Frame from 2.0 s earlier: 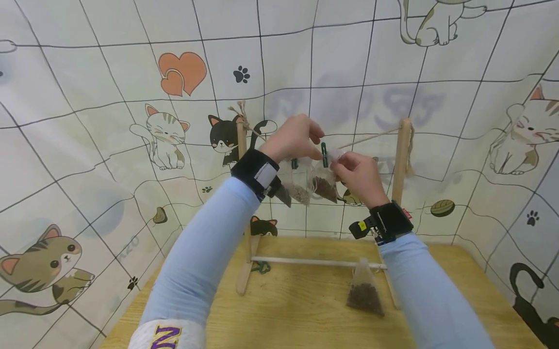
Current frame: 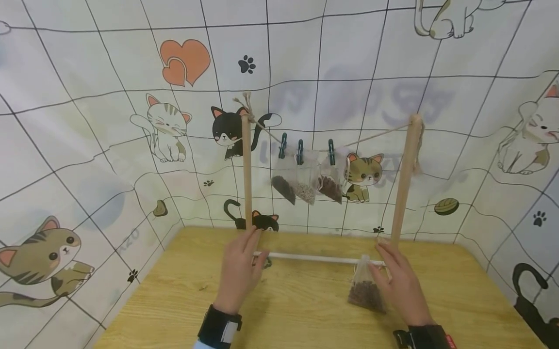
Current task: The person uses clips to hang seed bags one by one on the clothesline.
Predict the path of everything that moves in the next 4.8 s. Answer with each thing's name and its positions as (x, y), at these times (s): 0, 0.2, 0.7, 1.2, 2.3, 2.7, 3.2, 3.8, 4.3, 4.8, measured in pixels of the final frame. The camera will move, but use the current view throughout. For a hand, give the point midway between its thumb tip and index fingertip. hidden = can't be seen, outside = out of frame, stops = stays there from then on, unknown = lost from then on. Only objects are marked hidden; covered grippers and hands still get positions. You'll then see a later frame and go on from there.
green clip: (266, 263) (266, 263) (266, 263) (266, 263) (267, 266) (279, 259) (303, 270) stops
left hand: (267, 241) (269, 246) (267, 253) (262, 261) (264, 266) (276, 263) (295, 274) (300, 277) (304, 266) (306, 270)
right hand: (376, 255) (374, 261) (360, 266) (324, 268) (307, 271) (309, 268) (314, 271) (315, 275) (317, 275) (321, 274)

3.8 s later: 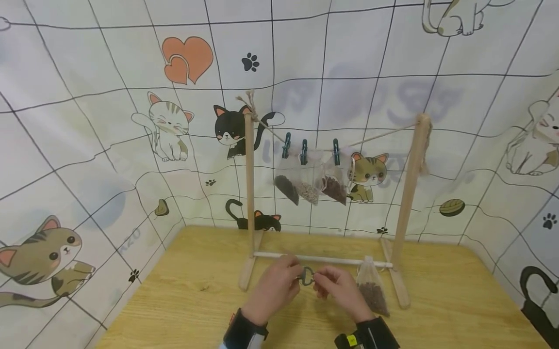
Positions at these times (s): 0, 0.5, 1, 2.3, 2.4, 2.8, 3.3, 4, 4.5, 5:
green clip: (307, 276) (310, 271) (309, 274) (300, 278) (300, 278) (305, 282) (322, 266) (368, 153) (374, 134) (375, 141)
wide mesh bag of brown seeds: (372, 290) (372, 290) (372, 290) (368, 291) (369, 291) (372, 294) (381, 276) (382, 223) (386, 187) (378, 174)
left hand: (304, 279) (308, 268) (310, 272) (303, 278) (303, 278) (307, 280) (325, 264) (375, 146) (381, 120) (380, 127)
right hand: (318, 277) (321, 277) (324, 276) (376, 272) (376, 272) (379, 276) (384, 260) (392, 200) (402, 158) (394, 145)

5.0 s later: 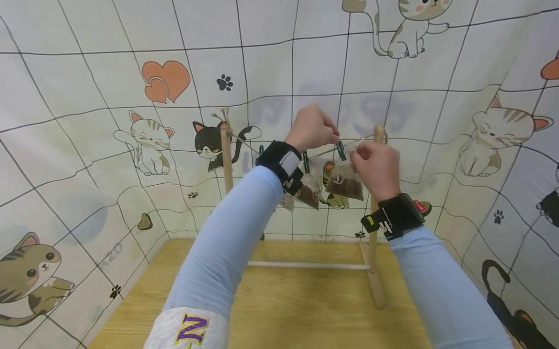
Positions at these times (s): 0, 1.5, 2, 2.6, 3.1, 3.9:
left hand: (341, 137) (297, 146) (253, 198) (238, 249) (234, 268) (231, 272)
right hand: (355, 153) (386, 158) (397, 199) (385, 247) (379, 270) (377, 273)

